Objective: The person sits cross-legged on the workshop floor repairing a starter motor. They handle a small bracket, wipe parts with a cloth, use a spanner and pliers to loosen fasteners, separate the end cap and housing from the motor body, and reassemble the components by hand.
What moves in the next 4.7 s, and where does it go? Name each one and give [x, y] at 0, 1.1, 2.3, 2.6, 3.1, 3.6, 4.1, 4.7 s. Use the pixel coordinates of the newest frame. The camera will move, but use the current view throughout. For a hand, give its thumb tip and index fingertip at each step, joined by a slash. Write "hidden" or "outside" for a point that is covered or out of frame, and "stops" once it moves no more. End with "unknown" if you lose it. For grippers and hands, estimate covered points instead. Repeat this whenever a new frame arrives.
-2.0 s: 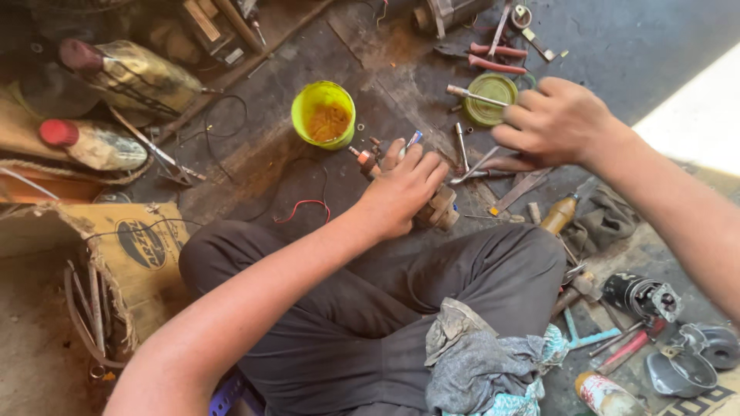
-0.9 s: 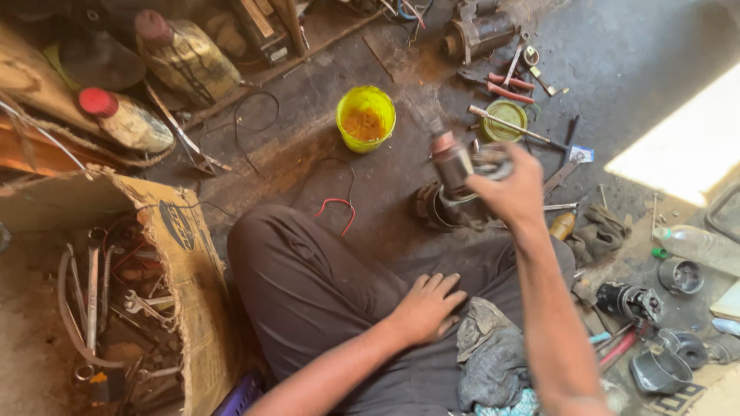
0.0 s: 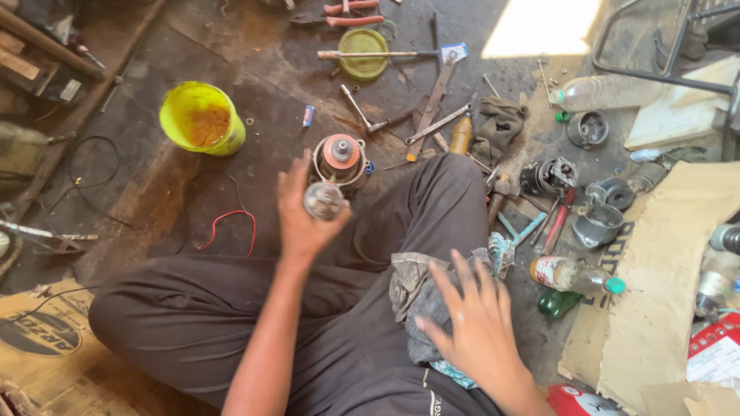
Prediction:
starter motor body with armature and solenoid: [334, 176] [328, 165] [332, 150] [332, 150] [332, 150] [332, 150] [332, 150] [365, 145]
black motor housing with brush plate: [547, 177] [553, 177] [336, 255] [329, 258] [320, 269] [333, 252] [402, 230] [420, 140]
teal and white patterned cloth: [462, 312] [521, 243] [526, 236] stops
left hand: [345, 205]/[307, 151] [314, 191]/[290, 149] [369, 284]/[350, 214] [352, 260]/[356, 218] [348, 270]/[351, 222] [389, 255]/[337, 223] [394, 282]/[382, 242] [318, 96]/[344, 117]
right hand: [424, 315]/[434, 269] [527, 158]/[554, 166] [356, 280]/[360, 226] [373, 269]/[378, 226] [386, 271]/[384, 243] [378, 297]/[383, 230] [464, 243]/[428, 184] [472, 156]/[479, 86]

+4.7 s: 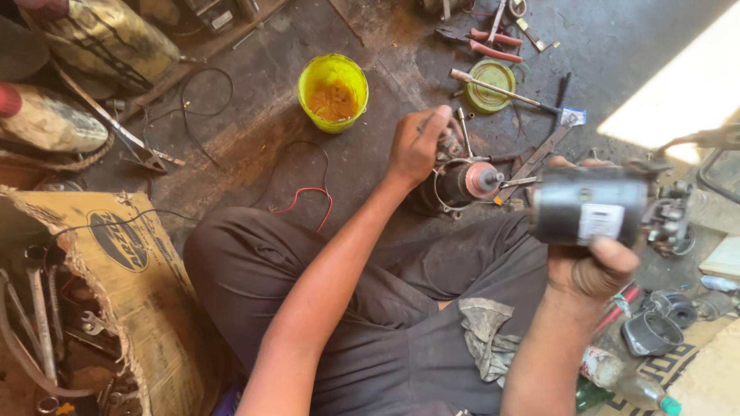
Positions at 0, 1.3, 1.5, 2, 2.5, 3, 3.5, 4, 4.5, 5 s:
starter motor body with armature and solenoid: [465, 173] [459, 151] [459, 151] [459, 151] [465, 133] [449, 152] [366, 205] [393, 188] [396, 176] [384, 165]
black motor housing with brush plate: [595, 208] [481, 191] [486, 183] [492, 185] [486, 189] [473, 188] [393, 233] [415, 199] [413, 183] [404, 171]
left hand: [442, 111]/[453, 138] [457, 158]/[449, 145] [495, 195]/[483, 178] [499, 173]/[484, 176] [492, 175]/[487, 145] [425, 115]/[448, 132] [329, 162]/[364, 170] [363, 140]/[384, 143] [383, 142]/[379, 126] [418, 186]/[400, 146]
right hand: [602, 234]/[628, 168] [469, 219]/[535, 177] [478, 214]/[529, 172] [480, 221]/[526, 159] [480, 221]/[518, 170] [425, 209]/[453, 181] [363, 247]/[410, 200] [387, 215]/[423, 185] [386, 202]/[423, 169] [414, 202]/[426, 173]

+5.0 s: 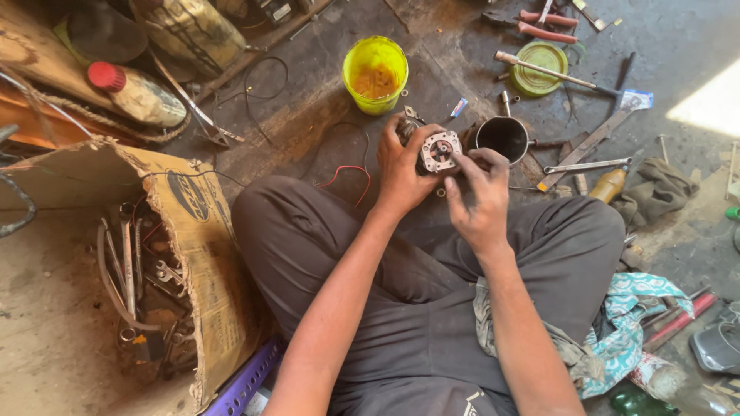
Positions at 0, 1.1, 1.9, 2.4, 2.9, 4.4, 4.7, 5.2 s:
starter motor body with armature and solenoid: [414, 135] [423, 134] [434, 132] [428, 128] [427, 127] [438, 128] [435, 130] [441, 133]
black motor housing with brush plate: [439, 151] [454, 159] [461, 158] [445, 160] [440, 162] [445, 168] stops
left hand: [455, 169]/[437, 127] [458, 171]/[450, 130] [457, 167]/[455, 139] [447, 165]/[447, 138] [445, 166]/[437, 139] [446, 172]/[449, 139] [437, 175]/[445, 139] [450, 198]/[463, 153]
right hand: [448, 182]/[460, 151] [456, 186]/[459, 161] [454, 181]/[464, 170] [453, 167]/[465, 146] [442, 166]/[455, 142] [450, 171]/[457, 153] [449, 169]/[457, 152] [459, 177]/[478, 156]

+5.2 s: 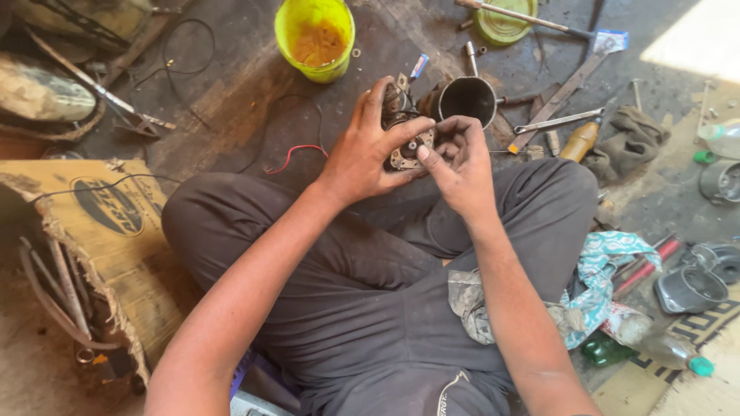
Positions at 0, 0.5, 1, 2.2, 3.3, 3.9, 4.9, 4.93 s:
starter motor body with armature and solenoid: [399, 112] [397, 107] [401, 109] [386, 115] [382, 116] [380, 114] [386, 126] [387, 124]
black motor housing with brush plate: [410, 143] [411, 142] [416, 146] [398, 153] [395, 154] [397, 151] [411, 157] [412, 156]
wooden-handled screwdriver: [499, 151] [503, 139] [574, 153] [423, 154] [419, 150] [420, 146] [436, 145] [437, 145]
steel ring spanner: [558, 120] [558, 120] [548, 91] [565, 99] stops
rusty flat file with orange tip: [556, 102] [556, 102] [555, 85] [561, 83] stops
left hand: [419, 172]/[429, 122] [426, 170]/[427, 118] [430, 174]/[431, 122] [411, 178]/[420, 125] [411, 178]/[416, 126] [414, 171]/[414, 120] [426, 174]/[424, 121] [429, 173]/[425, 121]
right hand: [427, 148]/[445, 123] [507, 135]/[506, 135] [539, 124]/[538, 107] [424, 161]/[423, 156] [415, 155]/[419, 146] [417, 153]/[422, 143] [432, 146]/[445, 132] [436, 145]/[448, 130]

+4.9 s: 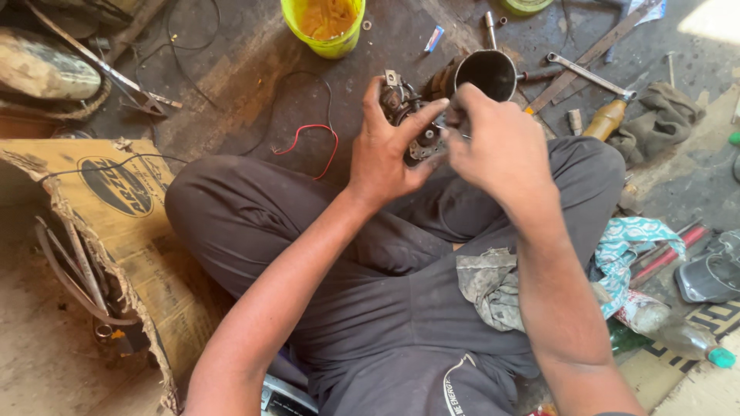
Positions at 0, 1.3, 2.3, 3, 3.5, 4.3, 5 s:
black motor housing with brush plate: [423, 136] [425, 138] [434, 132] stops
wooden-handled screwdriver: [450, 125] [453, 218] [613, 155] [633, 103] stops
left hand: [441, 155]/[439, 99] [429, 157]/[446, 105] [452, 157]/[446, 103] [426, 165]/[429, 87] [422, 163]/[420, 87] [418, 147]/[430, 96] [421, 148]/[428, 93]
right hand: [449, 125]/[463, 109] [433, 160]/[431, 152] [617, 116]/[619, 102] [434, 167]/[443, 103] [430, 162]/[451, 109] [421, 153]/[455, 98] [418, 153]/[455, 105]

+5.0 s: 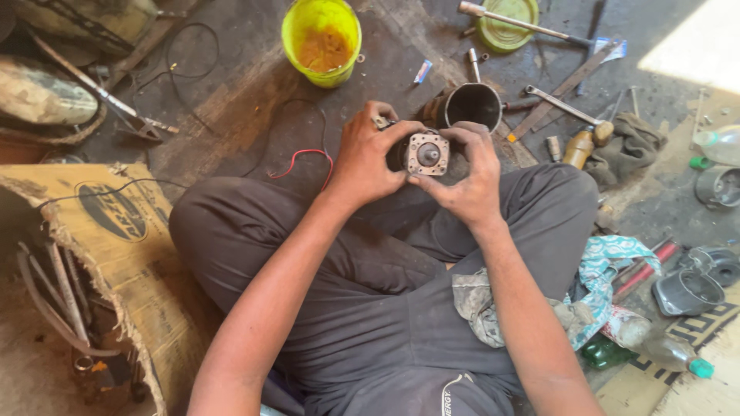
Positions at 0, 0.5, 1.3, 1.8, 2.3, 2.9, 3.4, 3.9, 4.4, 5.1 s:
starter motor body with armature and solenoid: [391, 129] [382, 140] [349, 134] [356, 137] [379, 130] [399, 130] [403, 129] [406, 131] [406, 132] [404, 137]
black motor housing with brush plate: [425, 154] [416, 152] [385, 151] [398, 158] [417, 153] [422, 150] [437, 149] [436, 151] [424, 156] [421, 159]
round metal end cap: [719, 187] [719, 187] [719, 187] [716, 185] [683, 159] [448, 155] [495, 152] [476, 160] [436, 149] [437, 153]
grey rag: [488, 307] [488, 307] [541, 267] [565, 263] stops
teal and white patterned cloth: [606, 275] [606, 275] [574, 313] [591, 311] stops
left hand: [413, 172]/[420, 121] [397, 168]/[391, 117] [367, 124]/[364, 111] [369, 128]/[370, 113] [391, 122]/[395, 116] [405, 118]/[408, 111] [410, 118]/[413, 112] [412, 119]/[415, 113] [413, 121]/[416, 114] [414, 127]/[418, 120]
right hand: [411, 176]/[446, 132] [452, 174]/[466, 144] [583, 257]/[600, 249] [676, 164]/outside [655, 183]/[700, 167] [416, 183]/[482, 129] [498, 191]/[513, 120] [446, 181]/[513, 135] [416, 174]/[456, 116] [413, 176]/[459, 125]

